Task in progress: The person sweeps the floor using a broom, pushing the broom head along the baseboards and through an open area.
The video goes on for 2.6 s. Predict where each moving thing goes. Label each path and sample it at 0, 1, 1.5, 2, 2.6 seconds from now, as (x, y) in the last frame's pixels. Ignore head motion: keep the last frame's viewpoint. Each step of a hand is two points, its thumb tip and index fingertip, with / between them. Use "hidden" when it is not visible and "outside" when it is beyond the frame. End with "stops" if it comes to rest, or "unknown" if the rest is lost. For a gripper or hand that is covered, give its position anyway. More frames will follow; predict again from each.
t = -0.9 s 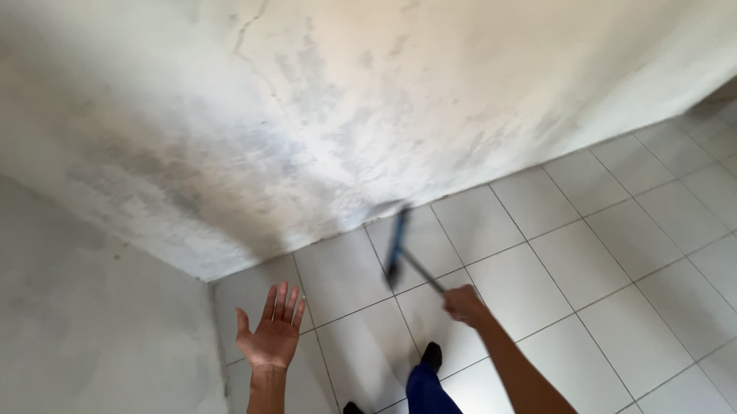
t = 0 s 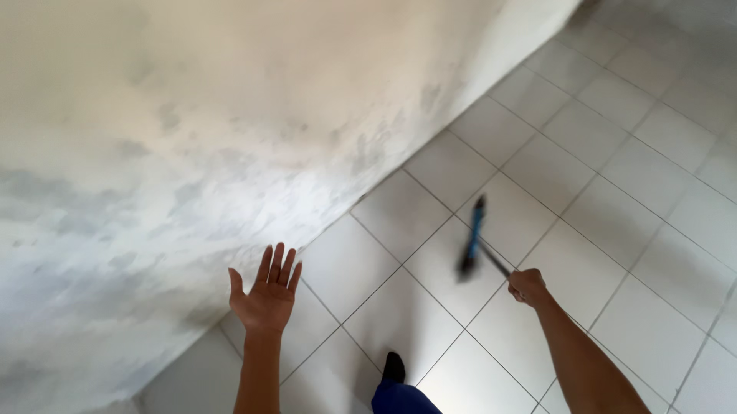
broom with blue head and black bristles: (479, 243) (458, 201) (521, 165) (429, 153) (557, 180)
left hand: (231, 267)/(272, 247) (346, 107)/(375, 116) (406, 76)/(431, 90) (394, 51)/(417, 69) (398, 44)/(421, 63)
right hand: (512, 281)/(511, 285) (485, 251)/(483, 257) (515, 222)/(515, 223) (444, 190)/(446, 195) (528, 212)/(530, 216)

